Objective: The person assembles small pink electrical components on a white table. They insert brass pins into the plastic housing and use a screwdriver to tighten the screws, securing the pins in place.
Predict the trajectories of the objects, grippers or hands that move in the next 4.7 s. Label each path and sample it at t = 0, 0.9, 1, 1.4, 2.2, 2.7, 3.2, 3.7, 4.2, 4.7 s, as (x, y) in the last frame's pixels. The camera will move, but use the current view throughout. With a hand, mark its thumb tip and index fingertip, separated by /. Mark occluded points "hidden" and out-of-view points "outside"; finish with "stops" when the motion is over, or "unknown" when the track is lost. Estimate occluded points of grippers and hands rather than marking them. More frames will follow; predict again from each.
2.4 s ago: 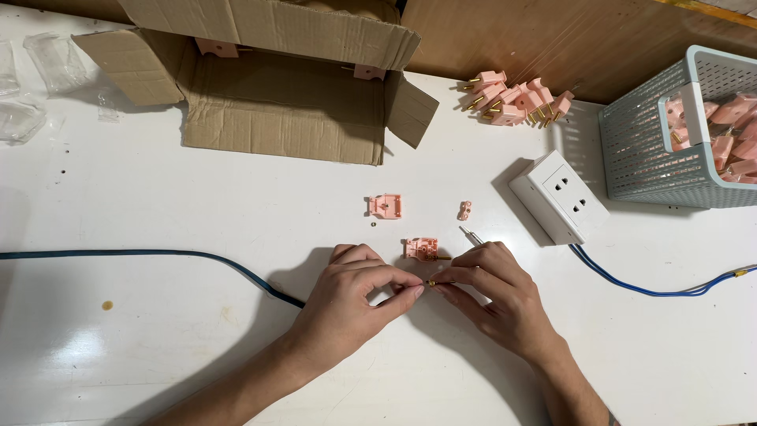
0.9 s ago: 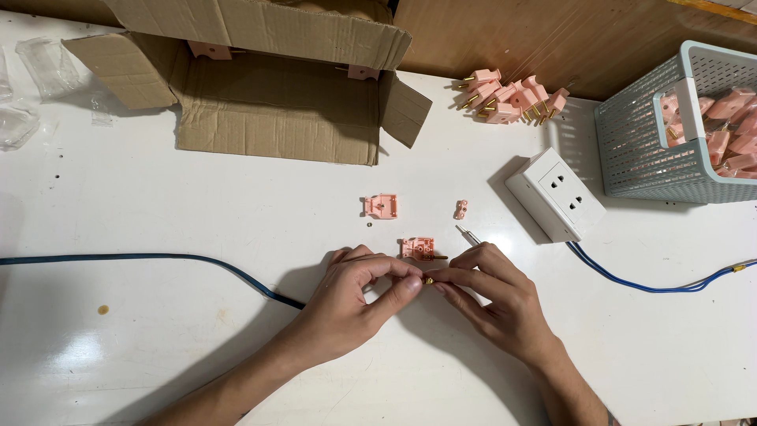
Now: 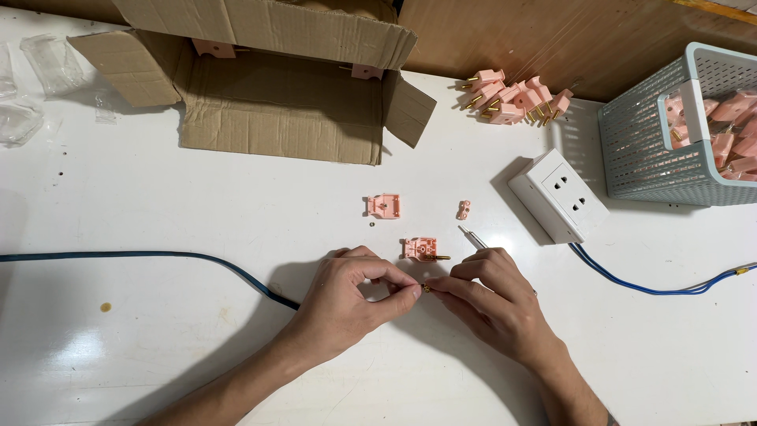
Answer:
brass plug pin: (426, 288) (429, 290) (429, 289) (429, 286) (426, 286) (424, 287) (425, 285) (428, 281) (443, 277) (430, 290)
left hand: (418, 292)/(414, 301) (431, 301)/(423, 295) (431, 297)/(423, 295) (427, 295)/(423, 291) (420, 299)/(421, 292) (420, 295)/(418, 286) (421, 294)/(420, 290) (422, 294)/(428, 285) (409, 309)/(420, 264) (421, 294)/(436, 302)
right hand: (439, 289)/(437, 278) (438, 294)/(434, 278) (439, 292)/(434, 276) (442, 290)/(434, 275) (431, 293)/(432, 291) (434, 287)/(429, 286) (436, 290)/(430, 284) (437, 288)/(431, 279) (450, 278)/(447, 274) (435, 293)/(432, 283)

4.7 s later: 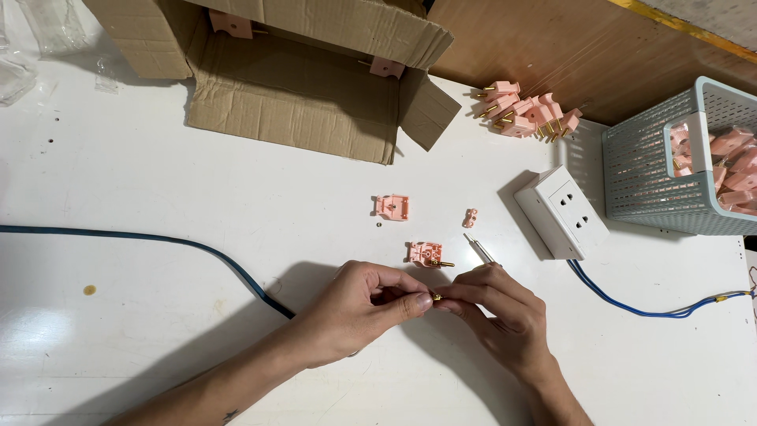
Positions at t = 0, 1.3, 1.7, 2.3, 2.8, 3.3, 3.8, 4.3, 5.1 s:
dark blue-green power cable: (187, 241) (190, 241) (189, 242) (191, 242) (193, 241) (193, 242) (199, 243) (199, 242) (206, 243)
left hand: (431, 300)/(444, 309) (425, 296)/(432, 300) (422, 300)/(424, 307) (424, 299)/(432, 300) (425, 300)/(424, 309) (427, 304)/(432, 302) (430, 299)/(424, 307) (429, 300)/(422, 311) (432, 301)/(427, 297)

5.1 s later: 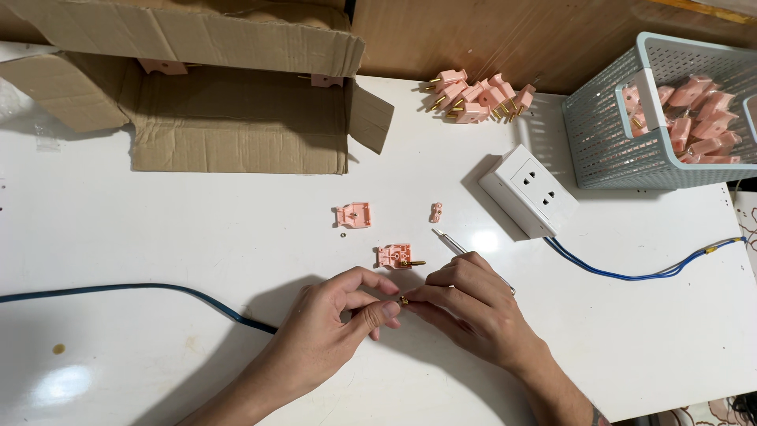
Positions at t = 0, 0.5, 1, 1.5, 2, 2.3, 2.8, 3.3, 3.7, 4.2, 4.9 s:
brass plug pin: (403, 299) (403, 305) (409, 277) (405, 249) (403, 252) (407, 251) hidden hidden hidden hidden (420, 252)
clear-handled screwdriver: (458, 247) (458, 247) (458, 247) (458, 247) (458, 247) (458, 247) (458, 247) (458, 247) hidden hidden (482, 264)
dark blue-green power cable: (154, 285) (161, 284) (168, 286) (169, 281) (169, 280) (170, 281) (174, 280) (176, 279) (179, 278) (175, 280) (164, 283)
left hand: (397, 304)/(394, 300) (394, 309)/(394, 316) (387, 295)/(385, 285) (393, 250)/(393, 247) (397, 257)/(390, 251) (402, 280)/(397, 253) (408, 276)/(412, 251) (408, 271)/(415, 252) (409, 271)/(410, 257) (407, 271)/(411, 258) (403, 274)/(404, 244)
right hand: (413, 300)/(414, 291) (409, 306)/(411, 297) (416, 279)/(415, 270) (413, 251)/(410, 250) (427, 250)/(412, 244) (425, 251)/(413, 248) (424, 250)/(424, 248) (427, 249)/(418, 244) (427, 252)/(420, 249) (431, 255)/(419, 249) (499, 274)/(501, 262)

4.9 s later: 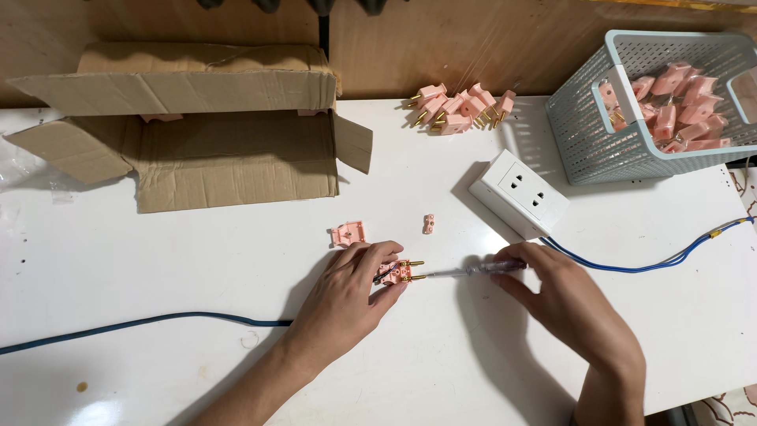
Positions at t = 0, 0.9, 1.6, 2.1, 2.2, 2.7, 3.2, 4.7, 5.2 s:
clear-handled screwdriver: (479, 269) (454, 250) (451, 252) (435, 261) (431, 260) (421, 255) (422, 253) (416, 255) (456, 247)
right hand: (495, 277)/(497, 266) (466, 254)/(480, 248) (449, 266)/(480, 245) (447, 285)/(458, 245) (471, 271)/(457, 238) (433, 263)/(448, 250) (452, 279)/(441, 240) (446, 258)/(426, 257) (501, 257)/(506, 229)

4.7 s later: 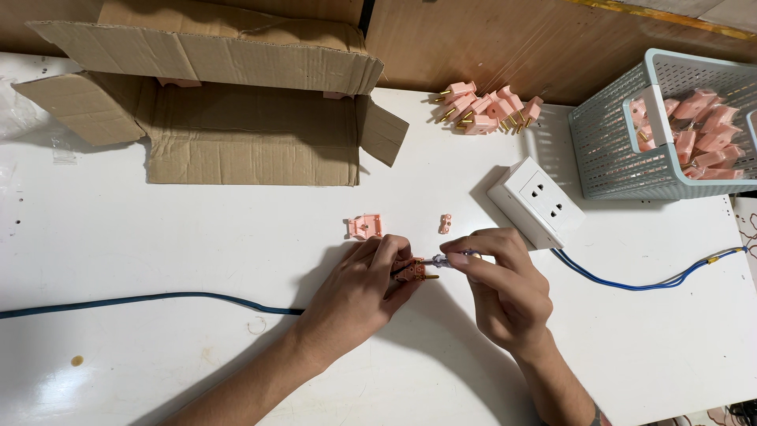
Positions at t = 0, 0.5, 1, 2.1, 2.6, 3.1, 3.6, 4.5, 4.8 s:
brass plug pin: (421, 263) (429, 262) (433, 262) (429, 268) (420, 260) (407, 246) (399, 247) (390, 246) (391, 250)
brass plug pin: (428, 277) (430, 276) (434, 276) (433, 282) (424, 276) (417, 262) (405, 259) (398, 258) (392, 265)
pink plug housing half: (409, 271) (410, 270) (413, 274) (411, 279) (402, 270) (394, 256) (382, 258) (380, 262) (379, 265)
clear-handled screwdriver: (450, 259) (494, 255) (557, 232) hidden hidden hidden hidden hidden hidden
left hand: (424, 278)/(404, 264) (421, 282)/(404, 262) (441, 297)/(412, 241) (373, 293)/(396, 281) (378, 292)/(386, 278) (378, 284)/(376, 273) (376, 286)/(371, 288) (380, 292)/(377, 290) (377, 292)/(378, 294)
right hand: (472, 263)/(453, 260) (533, 269)/(542, 241) (553, 239)/(552, 213) (469, 271)/(436, 250) (420, 276)/(418, 256) (407, 276)/(412, 244) (405, 273)/(403, 235) (416, 268)/(411, 249) (408, 268)/(395, 263)

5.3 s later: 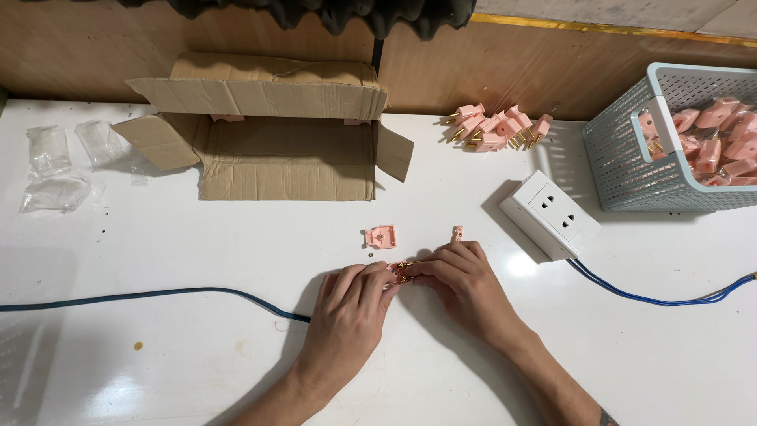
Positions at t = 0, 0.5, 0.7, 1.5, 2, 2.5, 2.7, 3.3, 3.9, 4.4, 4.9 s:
pink plug housing half: (396, 273) (396, 276) (396, 276) (395, 277) (388, 274) (390, 277) (388, 276) stops
left hand: (397, 287)/(389, 281) (374, 288)/(397, 282) (371, 289)/(393, 286) (391, 288)/(389, 283) (398, 291)/(386, 271) (401, 293)/(385, 267) (405, 296)/(387, 270) (388, 282)/(395, 259) (391, 291)/(393, 256) (393, 290)/(396, 260) (393, 294)/(395, 265)
right hand: (423, 270)/(403, 270) (421, 279)/(404, 277) (422, 277)/(406, 273) (434, 279)/(417, 270) (420, 289)/(407, 278) (414, 292)/(405, 278) (413, 295)/(406, 284) (415, 293)/(412, 281) stops

